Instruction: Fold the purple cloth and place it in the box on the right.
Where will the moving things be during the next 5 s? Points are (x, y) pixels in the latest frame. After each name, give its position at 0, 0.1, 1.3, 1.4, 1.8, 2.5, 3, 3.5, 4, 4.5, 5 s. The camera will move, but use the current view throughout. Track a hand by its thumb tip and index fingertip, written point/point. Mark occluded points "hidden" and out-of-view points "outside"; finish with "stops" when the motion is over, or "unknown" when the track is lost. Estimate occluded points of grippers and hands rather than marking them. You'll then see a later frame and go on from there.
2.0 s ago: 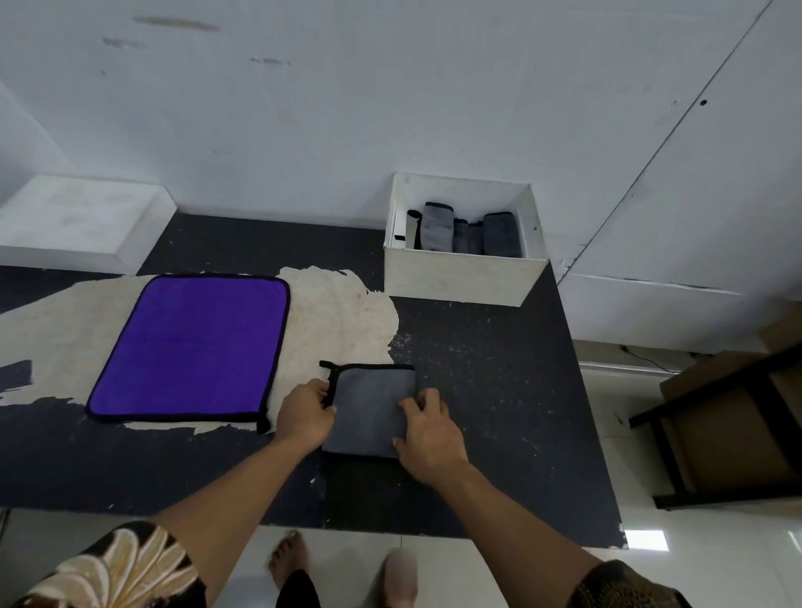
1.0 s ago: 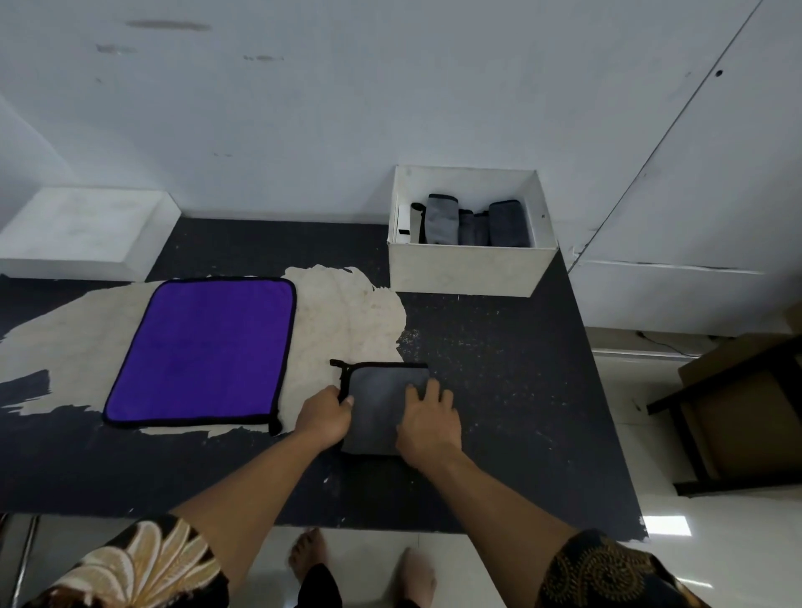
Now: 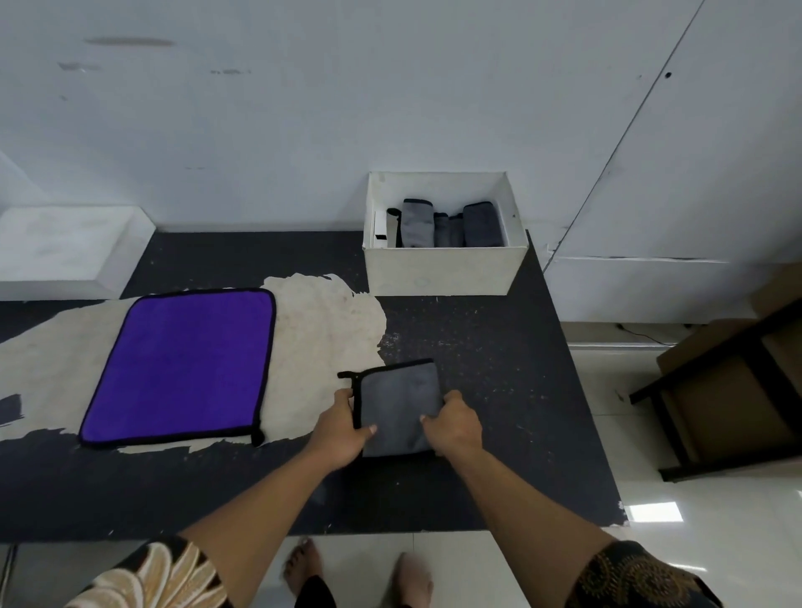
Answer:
folded gray cloth with black trim: (399, 407) (398, 408) (402, 407) (400, 408) (402, 413) (377, 412) (374, 415) (372, 413) (367, 416) (373, 413) (375, 411)
left hand: (376, 425)/(354, 392) (374, 426)/(351, 388) (420, 403)/(422, 380) (441, 386)/(411, 374) (412, 380)/(403, 391) (363, 385)/(367, 385) (358, 384)/(356, 398) (356, 398)/(351, 392) (351, 410)/(352, 385) (372, 446)/(348, 389) (356, 433)/(353, 373)
right hand: (423, 414)/(441, 403) (427, 416)/(443, 403) (434, 425)/(439, 413) (434, 419)/(437, 399) (404, 431)/(422, 407) (392, 459)/(383, 428) (369, 464)/(360, 436) (370, 460)/(365, 445) (380, 443)/(364, 393) (372, 437)/(354, 385) (358, 401)/(368, 390)

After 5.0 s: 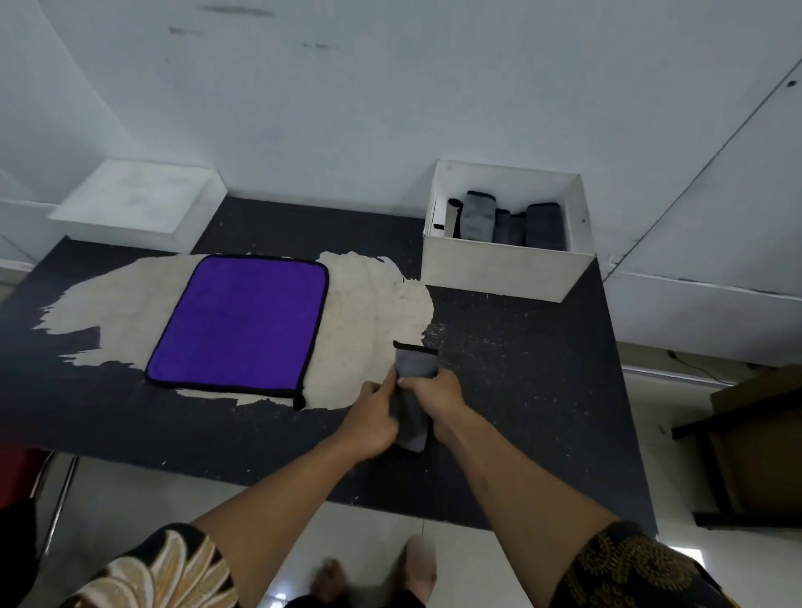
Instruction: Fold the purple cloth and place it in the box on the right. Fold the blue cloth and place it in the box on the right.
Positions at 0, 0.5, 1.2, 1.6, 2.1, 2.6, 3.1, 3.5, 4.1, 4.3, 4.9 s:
folded gray cloth with black trim: (414, 396) (429, 311) (457, 259) (502, 215) (449, 224) (449, 217) (450, 209) stops
left hand: (394, 414)/(398, 355) (409, 305)/(404, 255) (429, 266)/(440, 253) (454, 228)/(457, 213) (411, 232)/(410, 216) (412, 238)/(408, 223) (382, 252)/(377, 233) (296, 287)/(293, 262) (178, 368)/(176, 353) (176, 370)/(174, 356) (153, 349)/(153, 355)
right hand: (399, 384)/(409, 375) (421, 264)/(430, 269) (458, 245)/(464, 245) (514, 207)/(526, 198) (466, 219)/(465, 224) (473, 205)/(481, 198) (457, 209)/(466, 199) (364, 284)/(379, 266) (269, 374)/(283, 354) (272, 384)/(281, 368) (298, 365)/(301, 363)

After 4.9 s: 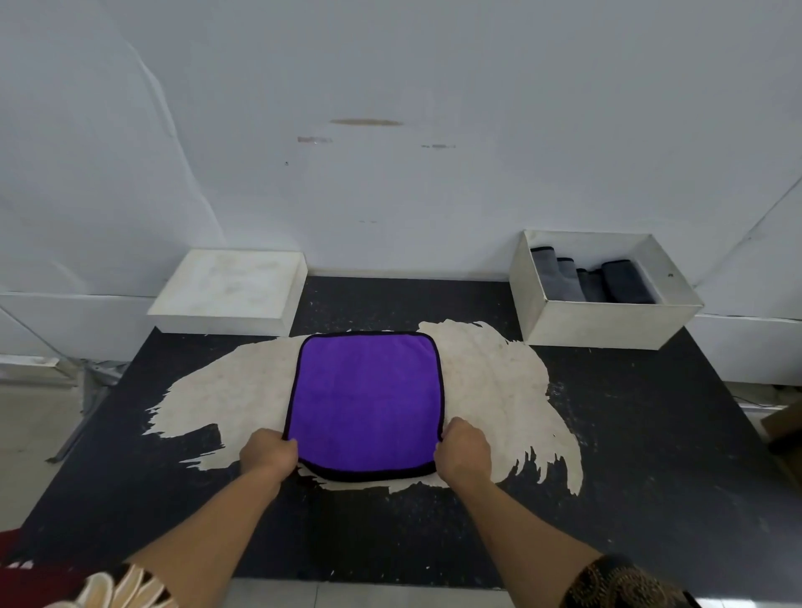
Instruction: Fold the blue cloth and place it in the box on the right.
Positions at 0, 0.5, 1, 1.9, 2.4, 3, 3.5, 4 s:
purple cloth with gray back: (367, 404) (366, 401) (366, 397) (370, 385) (371, 369) (405, 350) (506, 323) (512, 429)
left hand: (291, 442)/(295, 450) (284, 439)/(292, 424) (304, 414)/(300, 413) (303, 403)/(317, 385) (292, 376)/(314, 354) (334, 343)/(335, 326) (419, 316)/(437, 289) (447, 462)/(450, 448)
right hand: (447, 443)/(446, 439) (439, 440)/(431, 429) (425, 401)/(422, 400) (437, 390)/(424, 379) (436, 358)/(429, 336) (479, 337)/(479, 323) (611, 325)/(611, 302) (587, 470)/(590, 478)

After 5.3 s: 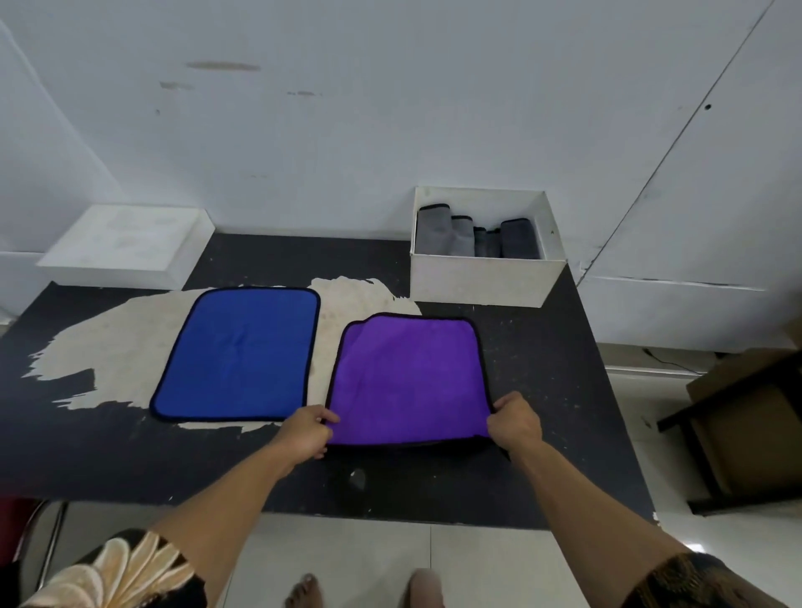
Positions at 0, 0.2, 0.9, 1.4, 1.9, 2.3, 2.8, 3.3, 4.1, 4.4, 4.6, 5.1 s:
purple cloth with gray back: (410, 381) (410, 397) (411, 403) (412, 395) (411, 391) (411, 397) (412, 376) (410, 366) (410, 360) stops
left hand: (327, 435)/(340, 419) (332, 453)/(343, 431) (359, 489)/(365, 449) (333, 455)/(343, 452) (319, 442)/(333, 445) (328, 462)/(337, 454) (332, 381)/(331, 387) (345, 346)/(346, 347) (340, 345)/(340, 351) (349, 348)/(338, 343) (353, 372)/(329, 343) (345, 369)/(329, 339)
right hand: (492, 422)/(497, 410) (498, 435)/(503, 427) (423, 485)/(439, 455) (442, 476)/(444, 448) (463, 464)/(463, 440) (478, 459)/(474, 449) (484, 387)/(489, 387) (484, 352)/(483, 359) (482, 343)/(485, 340) (485, 344)/(493, 334) (473, 362)/(492, 339) (475, 375)/(487, 355)

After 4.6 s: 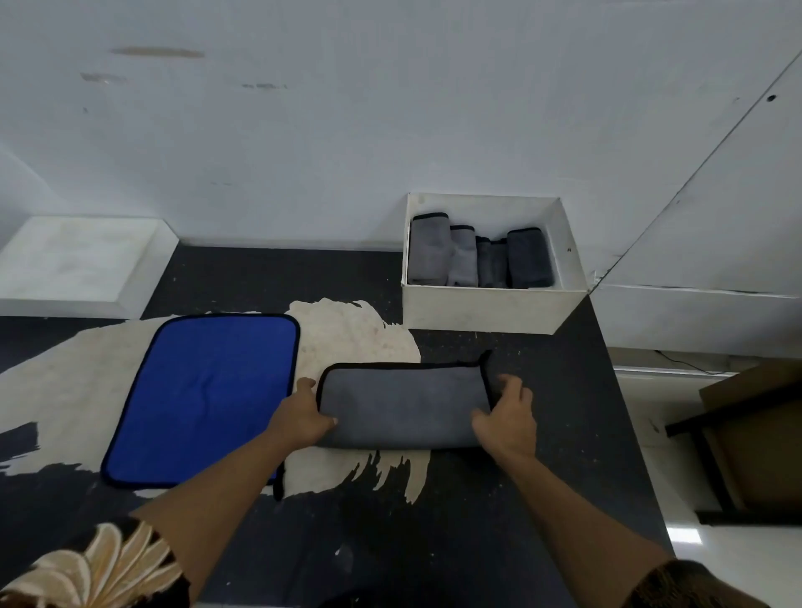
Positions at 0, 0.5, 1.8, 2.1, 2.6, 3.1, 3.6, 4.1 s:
purple cloth with gray back: (403, 405) (405, 410) (405, 410) (400, 410) (408, 416) (429, 453) (417, 463) (404, 452)
left hand: (338, 421)/(310, 383) (328, 422)/(309, 385) (362, 429)/(346, 378) (342, 423)/(332, 397) (330, 425)/(321, 443) (353, 456)/(329, 425) (440, 416)/(441, 422) (386, 411)/(390, 410)
right hand: (476, 411)/(498, 381) (479, 427)/(493, 403) (423, 426)/(427, 384) (462, 425)/(483, 397) (492, 436)/(496, 439) (508, 457)/(521, 463) (449, 443)/(455, 440) (460, 449)/(457, 453)

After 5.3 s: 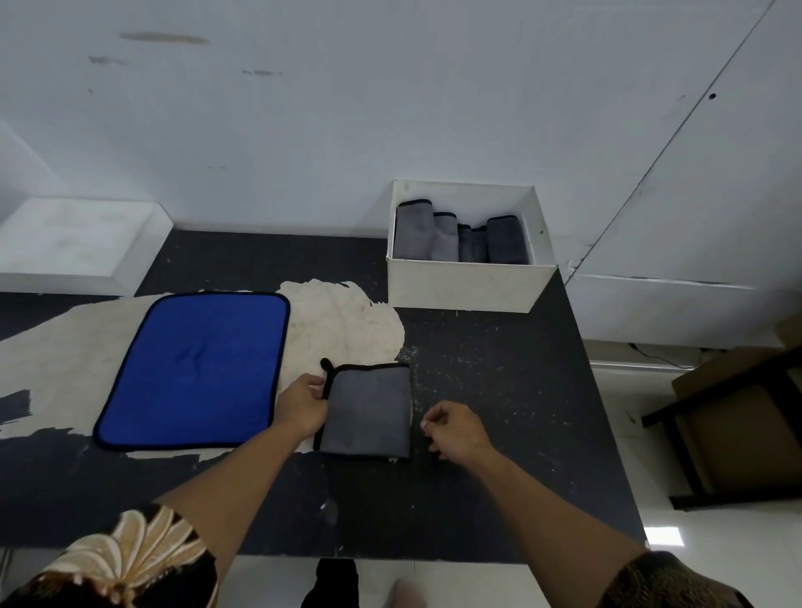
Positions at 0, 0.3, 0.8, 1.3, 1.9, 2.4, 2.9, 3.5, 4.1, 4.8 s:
purple cloth with gray back: (366, 410) (368, 410) (367, 408) (369, 406) (366, 409) (366, 409) (366, 410) (434, 420) (439, 421) (410, 410)
left hand: (326, 401)/(320, 380) (338, 413)/(318, 379) (328, 419)/(326, 379) (327, 417)/(320, 370) (323, 431)/(329, 383) (351, 432)/(329, 385) (330, 419)/(315, 403) (401, 430)/(386, 402) (423, 431)/(430, 390) (403, 385)/(399, 390)
right hand: (423, 422)/(424, 423) (390, 466)/(408, 413) (397, 451)/(402, 419) (384, 438)/(402, 423) (360, 433)/(371, 382) (378, 444)/(394, 395) (391, 423)/(412, 401) (466, 433)/(477, 423) (476, 437)/(483, 416) (407, 461)/(412, 436)

